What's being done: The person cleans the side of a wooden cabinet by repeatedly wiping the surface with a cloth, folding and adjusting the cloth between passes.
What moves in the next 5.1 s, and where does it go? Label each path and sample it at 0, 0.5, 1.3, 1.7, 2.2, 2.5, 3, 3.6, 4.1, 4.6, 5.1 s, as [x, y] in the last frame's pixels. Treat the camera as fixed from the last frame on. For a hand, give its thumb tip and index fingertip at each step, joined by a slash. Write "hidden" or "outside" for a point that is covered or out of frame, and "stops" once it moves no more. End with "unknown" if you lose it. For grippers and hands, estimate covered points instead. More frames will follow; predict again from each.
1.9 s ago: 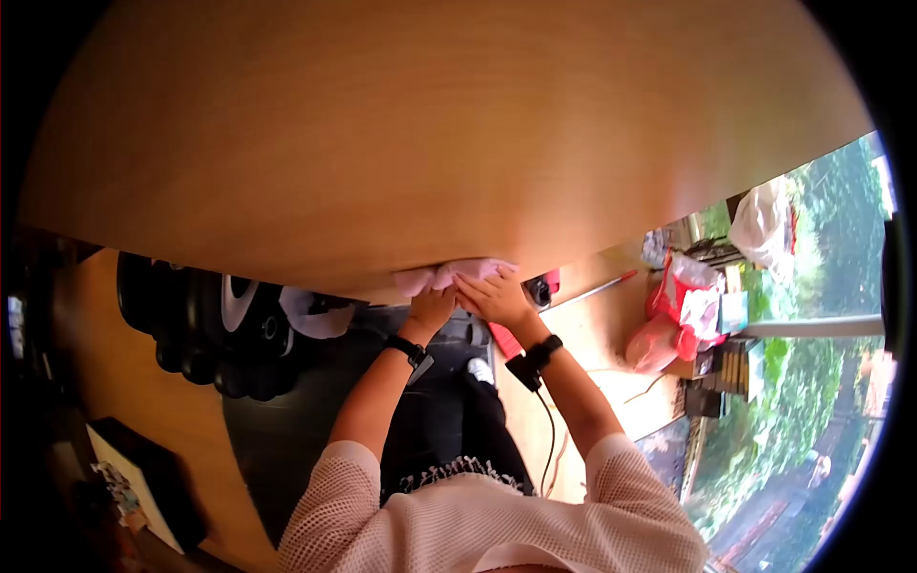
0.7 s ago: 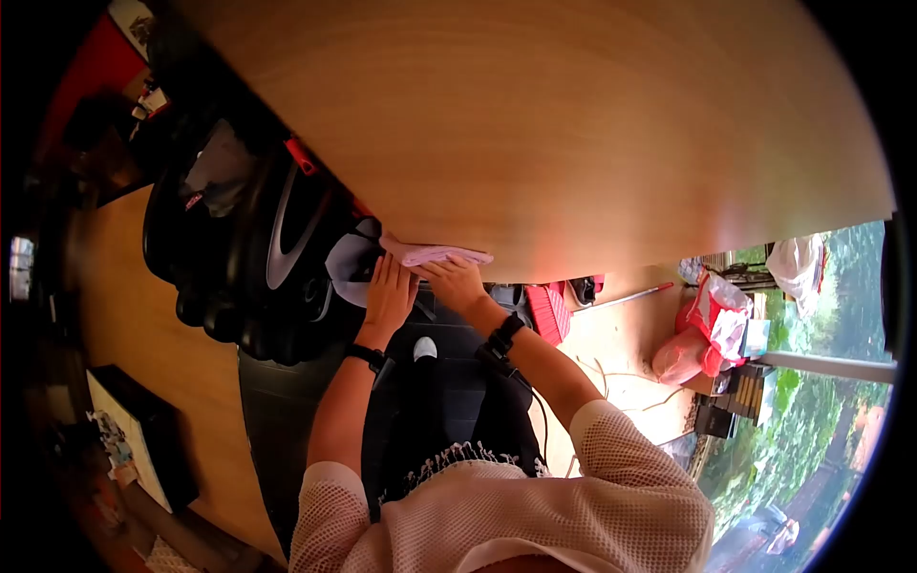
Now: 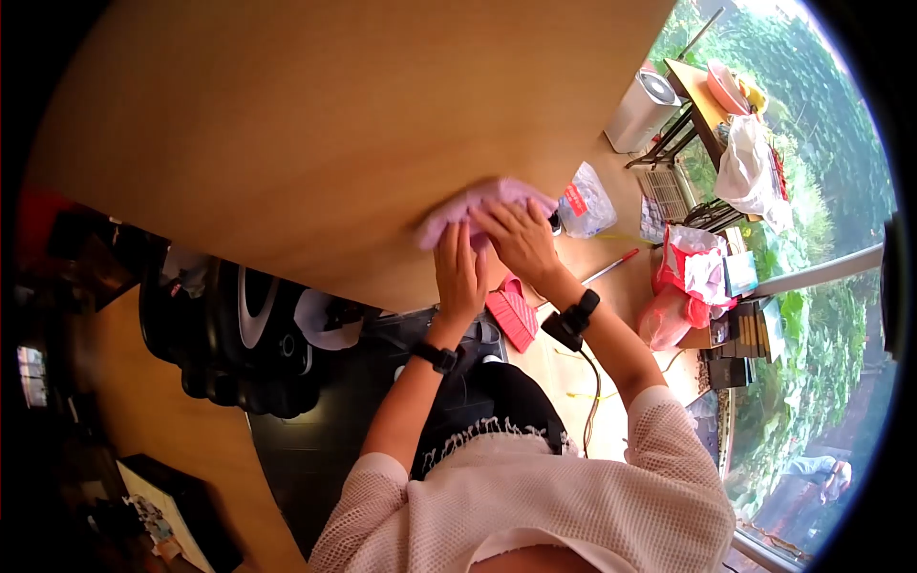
pink cleaning cloth: [481, 202] [494, 187] [493, 240] [523, 268] [524, 314] [564, 232] [558, 153] [544, 166] outside [422, 186] [241, 124]
left hand: [487, 252]/[464, 221] [486, 228]/[475, 192] [458, 253]/[454, 239] [471, 257]/[466, 248] [498, 313]/[492, 298] [508, 234]/[511, 202] [553, 208]/[566, 174] [539, 200]/[549, 171] [611, 51]/outside [415, 216]/[403, 191] [257, 182]/[226, 139]
right hand: [492, 236]/[471, 206] [493, 228]/[495, 190] [533, 220]/[535, 211] [576, 236]/[581, 234] [554, 280]/[560, 274] [619, 195]/[622, 190] [574, 163]/[617, 128] [560, 169]/[596, 140] [647, 5]/outside [413, 197]/[443, 156] [231, 153]/[251, 75]

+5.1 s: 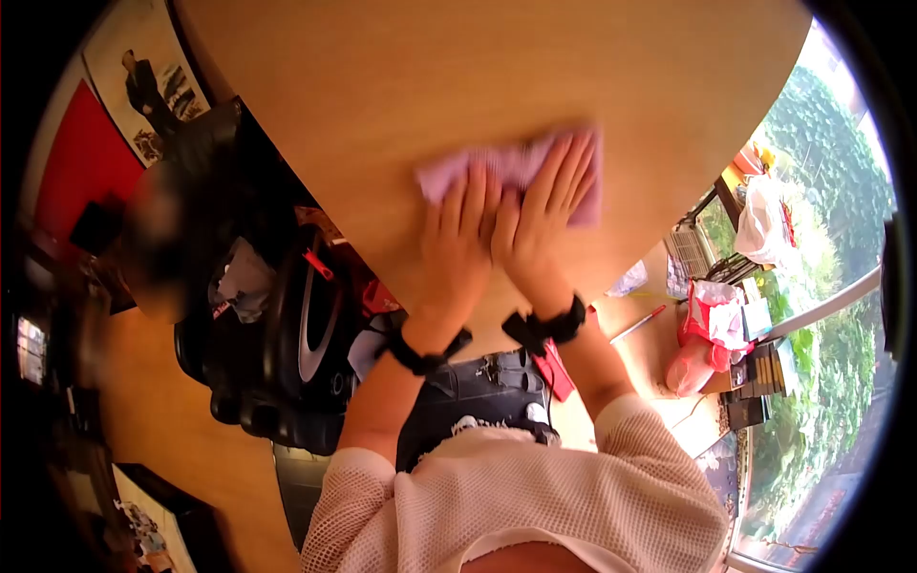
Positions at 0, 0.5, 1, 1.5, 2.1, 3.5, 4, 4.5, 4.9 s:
pink cleaning cloth: [512, 169] [437, 174] [435, 275] [398, 238] [428, 301] [453, 328] [444, 317] [438, 314] [445, 309]
left hand: [489, 217]/[484, 175] [426, 225]/[403, 178] [424, 302]/[416, 276] [404, 268]/[365, 244] [401, 303]/[375, 281] [421, 318]/[413, 313] [410, 311]/[401, 313] [415, 335]/[416, 345] [442, 310]/[444, 321]
right hand: [508, 190]/[553, 142] [431, 199]/[479, 140] [426, 287]/[445, 257] [384, 257]/[408, 215] [459, 298]/[463, 280] [491, 325]/[496, 319] [482, 299]/[487, 297] [477, 299]/[477, 309] [464, 306]/[459, 322]

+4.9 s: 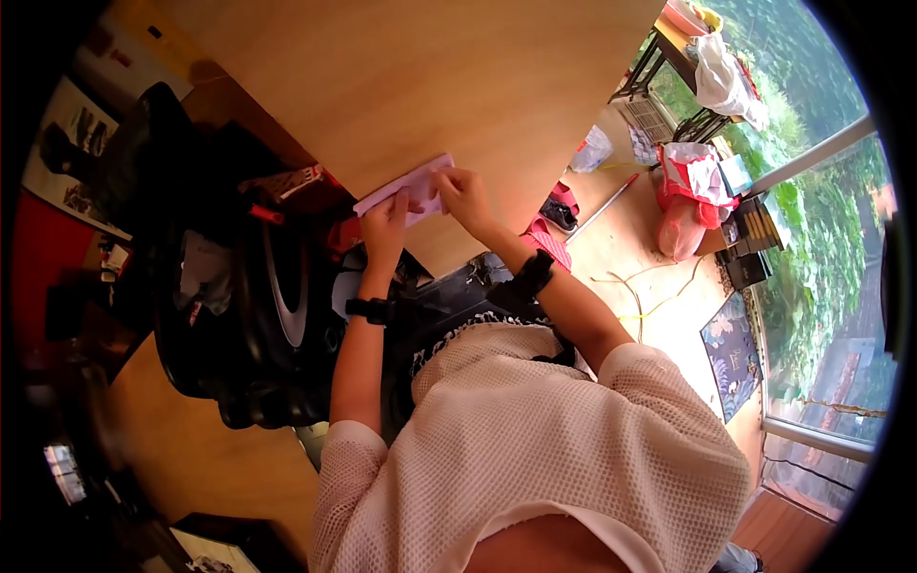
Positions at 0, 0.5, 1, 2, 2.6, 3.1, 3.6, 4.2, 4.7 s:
pink cleaning cloth: [408, 189] [405, 188] [419, 204] [438, 186] [481, 94] [499, 167] [550, 105] [593, 87] [568, 143]
left hand: [405, 191]/[412, 206] [410, 185]/[412, 194] [423, 204]/[423, 211] [440, 189]/[438, 196] [487, 103]/[486, 111] [498, 167]/[495, 168] [550, 111]/[548, 117] [595, 89]/[590, 96] [569, 146]/[562, 148]
right hand: [430, 177]/[429, 199] [411, 184]/[420, 206] [426, 201]/[431, 211] [449, 184]/[453, 184] [524, 74]/[508, 94] [521, 156]/[514, 166] [591, 102]/[570, 114] [609, 89]/[611, 83] [579, 146]/[580, 139]

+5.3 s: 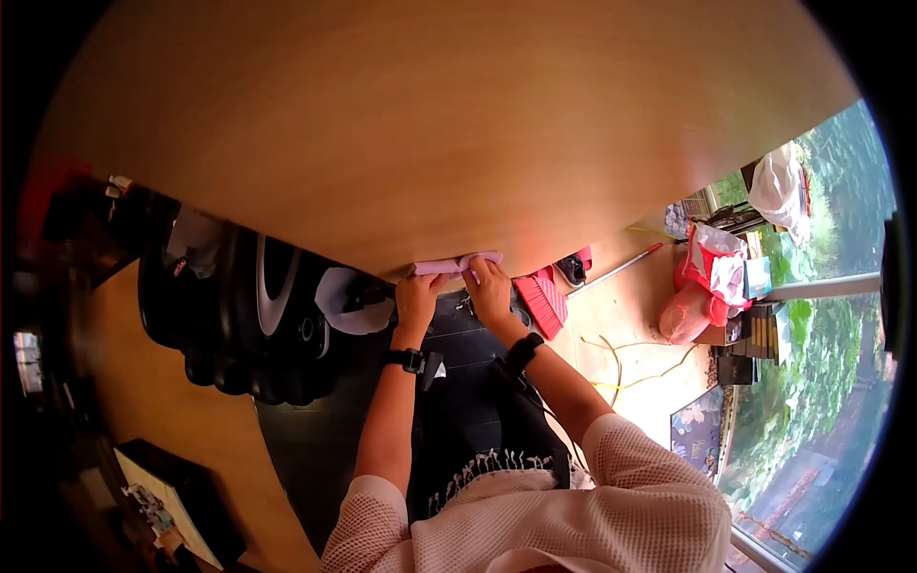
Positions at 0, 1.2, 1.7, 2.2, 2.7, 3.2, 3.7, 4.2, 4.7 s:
pink cleaning cloth: [456, 266] [443, 264] [468, 268] [529, 258] [627, 228] [794, 136] [841, 101] [762, 107] hidden
left hand: [446, 272]/[439, 271] [440, 266]/[430, 274] [469, 275]/[464, 275] [528, 263]/[519, 265] [626, 235]/[617, 235] [807, 159]/[788, 159] [824, 172]/[851, 114] [758, 184]/[768, 120] unknown
right hand: [466, 268]/[472, 268] [456, 270]/[461, 271] [480, 270]/[484, 273] [540, 258]/[544, 258] [633, 234]/[638, 236] [789, 146]/[806, 159] unknown

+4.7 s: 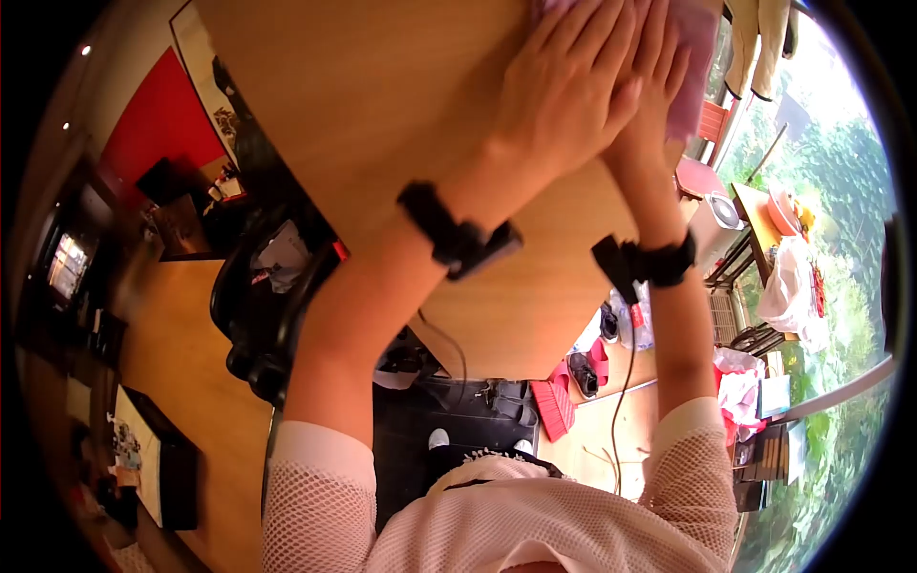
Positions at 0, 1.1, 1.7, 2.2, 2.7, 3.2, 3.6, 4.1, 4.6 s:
pink cleaning cloth: [638, 29] [298, 110] [397, 233] [445, 241] [493, 250] [554, 54] [595, 202] [594, 225] [502, 240]
left hand: [647, 77]/[641, 8] [290, 160]/[280, 108] [393, 266]/[379, 226] [375, 64]/[329, 3] [500, 289]/[486, 248] [574, 118]/[567, 56] [598, 240]/[602, 199] [586, 267]/[586, 233] [489, 279]/[484, 245]
right hand: [589, 57]/[630, 2] [294, 127]/[300, 86] [407, 246]/[404, 219] [346, 38]/outside [486, 269]/[495, 239] [561, 93]/[577, 35] [591, 225]/[611, 184] [584, 257]/[594, 221] [494, 267]/[496, 234]

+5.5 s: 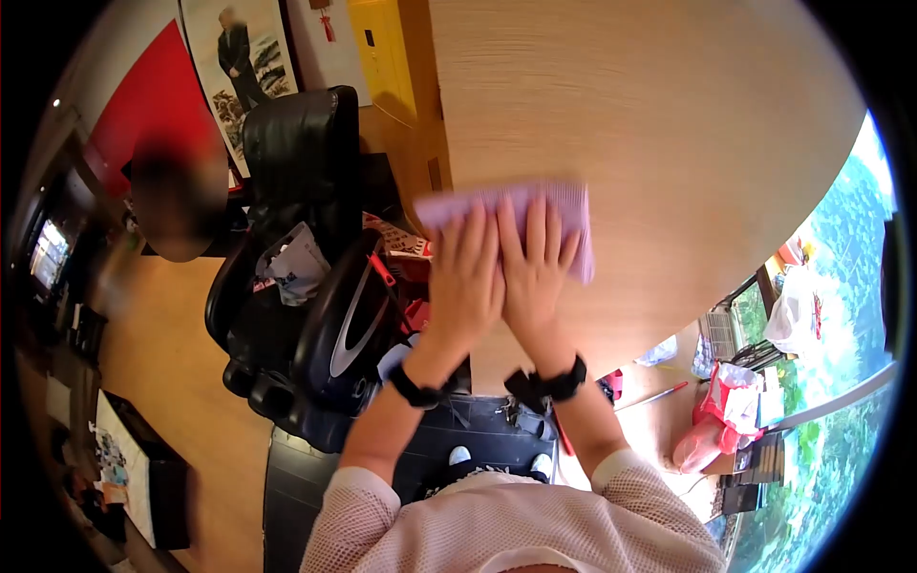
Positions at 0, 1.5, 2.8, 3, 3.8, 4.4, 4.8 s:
pink cleaning cloth: [506, 221] [482, 279] [494, 215] [496, 132] [500, 226] [486, 278] [494, 299]
left hand: [498, 265]/[482, 217] [465, 304]/[465, 253] [470, 268]/[457, 192] [456, 235]/[440, 133] [471, 300]/[463, 218] [451, 273]/[449, 242] [461, 314]/[451, 297]
right hand: [494, 250]/[499, 208] [461, 281]/[496, 278] [469, 228]/[494, 205] [448, 162]/[466, 110] [454, 242]/[498, 217] [512, 287]/[539, 264] [526, 291]/[533, 287]

